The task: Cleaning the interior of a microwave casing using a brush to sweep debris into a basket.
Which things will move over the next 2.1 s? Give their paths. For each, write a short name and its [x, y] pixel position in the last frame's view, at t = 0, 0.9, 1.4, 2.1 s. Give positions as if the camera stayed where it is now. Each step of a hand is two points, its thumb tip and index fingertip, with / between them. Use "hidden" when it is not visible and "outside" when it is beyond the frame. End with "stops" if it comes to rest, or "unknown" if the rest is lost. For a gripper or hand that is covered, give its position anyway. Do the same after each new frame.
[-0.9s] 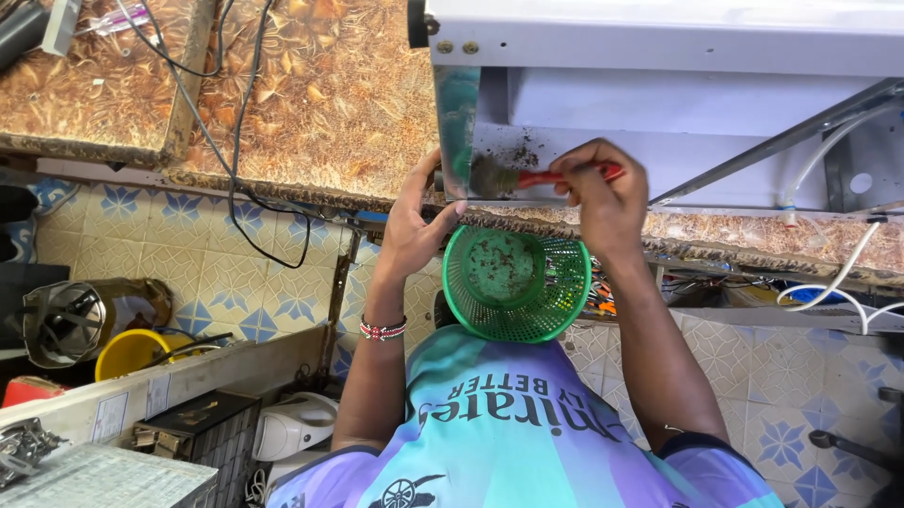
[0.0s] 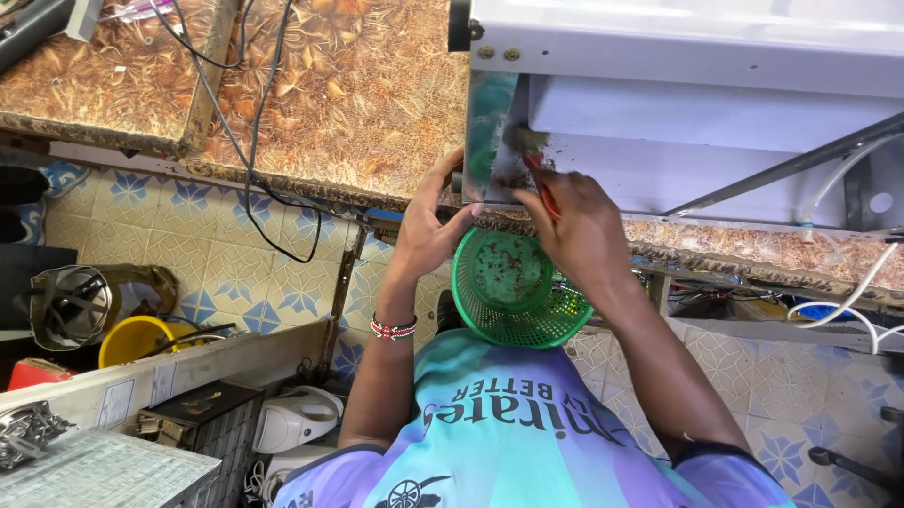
red-handled paintbrush: [537, 169] [539, 161] [543, 163] [586, 162]
left hand: [485, 205]/[461, 148] [476, 212]/[453, 153] [461, 215]/[447, 156] [458, 222]/[447, 159]
right hand: [515, 198]/[537, 182] [523, 170]/[533, 142] [552, 206]/[545, 176] [577, 182]/[583, 155]

